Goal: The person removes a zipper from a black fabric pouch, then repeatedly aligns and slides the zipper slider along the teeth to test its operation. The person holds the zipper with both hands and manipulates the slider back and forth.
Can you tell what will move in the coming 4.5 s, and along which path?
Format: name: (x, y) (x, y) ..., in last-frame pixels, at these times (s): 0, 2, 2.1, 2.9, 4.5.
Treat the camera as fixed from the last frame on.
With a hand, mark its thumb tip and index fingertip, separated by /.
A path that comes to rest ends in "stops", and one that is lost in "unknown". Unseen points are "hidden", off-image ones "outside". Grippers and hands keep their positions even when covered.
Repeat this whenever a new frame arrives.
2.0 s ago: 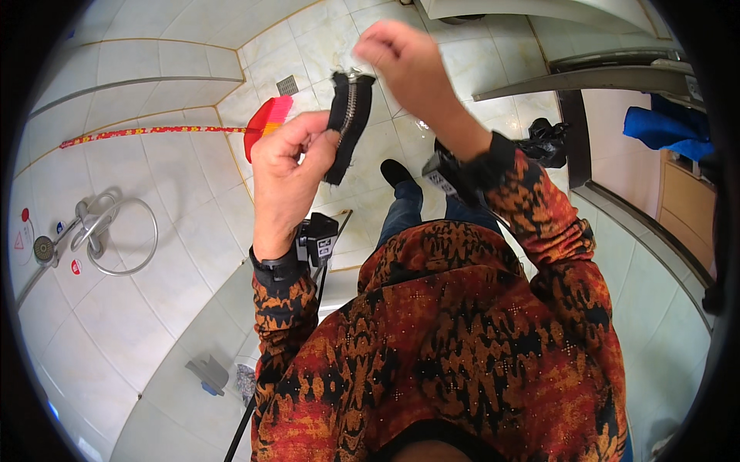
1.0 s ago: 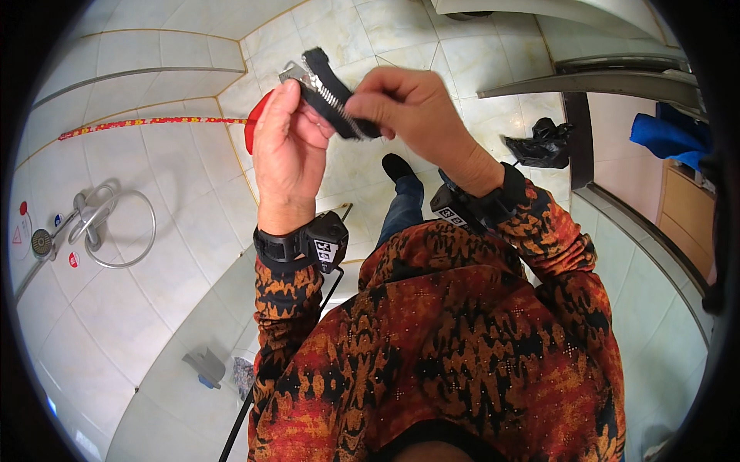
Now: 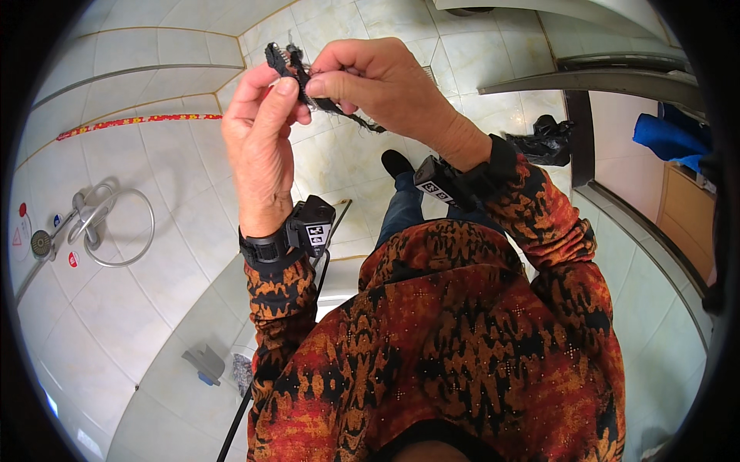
black zipper with metal teeth: (310, 90) (296, 121) (291, 120) (292, 109) (289, 49)
left hand: (281, 79)/(285, 65) (292, 75)/(300, 78) (284, 75)/(295, 80) (255, 67)/(267, 74) (252, 60)/(282, 52)
right hand: (315, 84)/(324, 91) outside/(358, 11) outside (313, 86)/(322, 98) (324, 59)/(338, 53)

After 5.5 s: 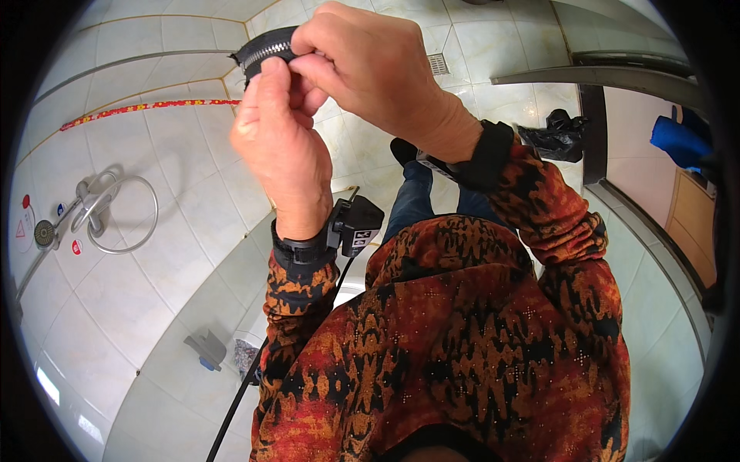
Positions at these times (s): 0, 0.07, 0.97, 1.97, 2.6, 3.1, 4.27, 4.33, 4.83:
black zipper with metal teeth: (273, 50) (272, 50) (294, 50) (290, 74) (299, 85) (288, 78) (263, 65) (262, 64) (271, 65)
left hand: (264, 64)/(296, 63) (268, 65)/(300, 66) (235, 76)/(264, 60) (216, 81)/(238, 69) (241, 78)/(263, 62) (232, 90)/(259, 74) (235, 83)/(271, 75) stops
right hand: (306, 62)/(321, 59) (305, 62)/(322, 59) (360, 18)/(369, 18) (364, 38)/(371, 39) (323, 74)/(324, 70) (336, 58)/(333, 60) (310, 73)/(320, 64) (296, 73)/(307, 62) (334, 39)/(345, 40)

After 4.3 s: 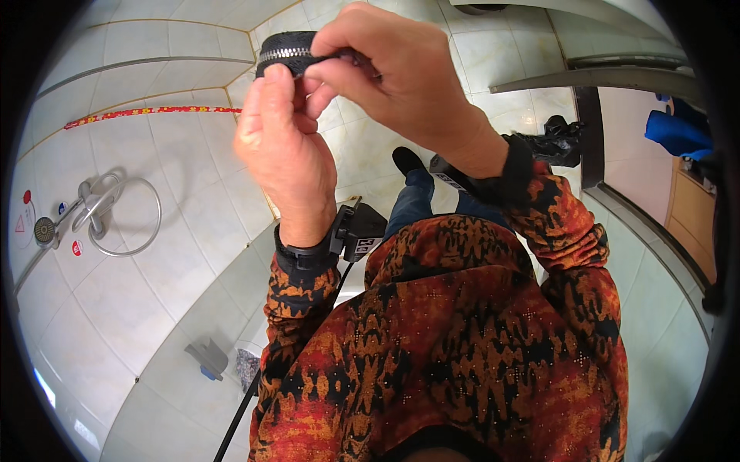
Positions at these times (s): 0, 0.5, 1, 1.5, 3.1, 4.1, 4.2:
black zipper with metal teeth: (294, 53) (302, 55) (306, 57) (305, 60) (339, 96) (336, 104) (336, 106)
left hand: (269, 70)/(303, 70) (266, 75)/(301, 69) (277, 77)/(306, 70) (279, 76)/(301, 73) (339, 106)/(336, 69) (329, 92)/(339, 92) (327, 96)/(336, 89)
right hand: (327, 63)/(339, 53) (364, 34)/(375, 36) (357, 68)/(363, 63) (350, 75)/(354, 67) (347, 36)/(352, 37) (373, 24)/(371, 43) (382, 10)/(378, 28)

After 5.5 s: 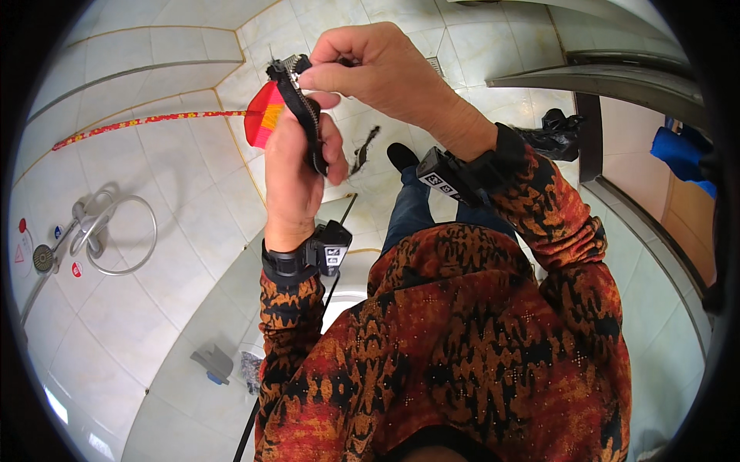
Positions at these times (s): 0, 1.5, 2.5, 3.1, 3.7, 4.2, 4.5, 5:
black zipper with metal teeth: (310, 121) (233, 112) (228, 81) (235, 85) (240, 103) (240, 100) (251, 96) (241, 101)
left hand: (307, 115)/(332, 99) (142, 120)/(147, 46) (197, 103)/(243, 55) (202, 103)/(246, 56) (283, 100)/(300, 109) (285, 114)/(301, 100) (220, 105)/(262, 63) (199, 114)/(239, 65)
right hand: (311, 84)/(325, 87) (300, 103)/(300, 102) (266, 95)/(268, 79) (268, 84)/(280, 76) (267, 86)/(261, 74) (261, 95)/(270, 84) (283, 104)/(292, 94) (275, 107)/(279, 95)

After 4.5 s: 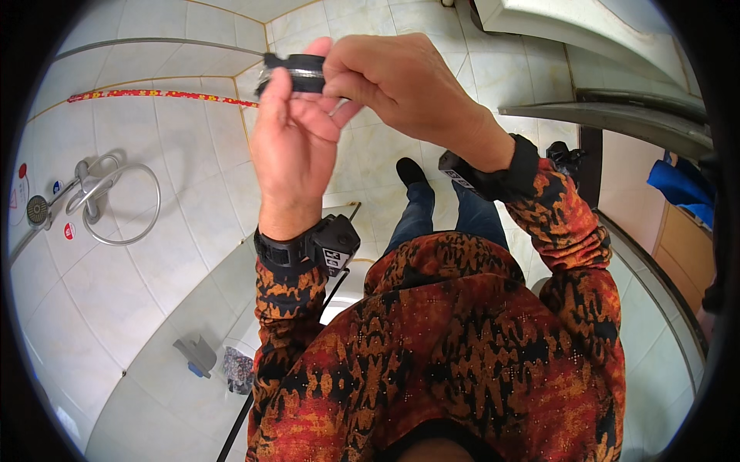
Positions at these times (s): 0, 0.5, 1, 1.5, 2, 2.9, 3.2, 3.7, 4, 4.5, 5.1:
black zipper with metal teeth: (304, 73) (295, 74) (300, 80) (289, 87) (276, 83) (291, 97) (274, 97) (285, 114) (288, 116) (301, 120) (300, 107)
left hand: (270, 76)/(317, 46) (252, 77)/(296, 44) (269, 77)/(315, 50) (230, 80)/(274, 44) (262, 94)/(274, 53) (272, 105)/(275, 87) (248, 100)/(255, 85) (258, 87)/(258, 91) (253, 92)/(260, 92) (253, 97)/(273, 96) (250, 73)/(264, 80)
right hand: (336, 85)/(345, 78) (330, 85)/(336, 75) (325, 93)/(340, 86) (356, 127)/(368, 120) (311, 89)/(321, 83) (350, 95)/(358, 93) (337, 131)/(357, 113) (329, 137)/(340, 122) (330, 128)/(338, 123) (296, 98)/(302, 102) (333, 80)/(341, 95)

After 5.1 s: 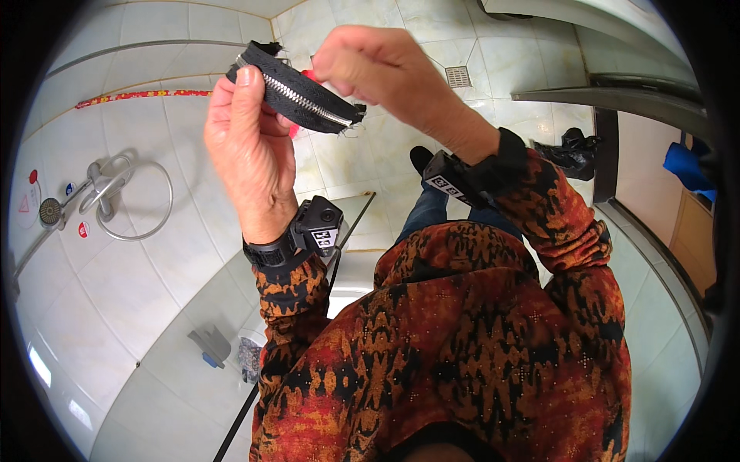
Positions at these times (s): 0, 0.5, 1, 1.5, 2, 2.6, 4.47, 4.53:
black zipper with metal teeth: (291, 95) (295, 102) (289, 108) (272, 85) (264, 79) (279, 71) (279, 60) (279, 60)
left hand: (239, 66)/(255, 71) (224, 73)/(241, 69) (227, 82)/(246, 72) (202, 105)/(229, 88) (228, 96)/(257, 92) (229, 90)/(259, 82) (228, 96)/(264, 68) (229, 95)/(266, 68)
right hand: (322, 66)/(333, 80) (346, 22)/(351, 49) (325, 114)/(332, 117) (364, 58)/(358, 69) (307, 77)/(316, 83) (341, 17)/(341, 33) (345, 44)/(348, 43) (332, 46)/(333, 46)

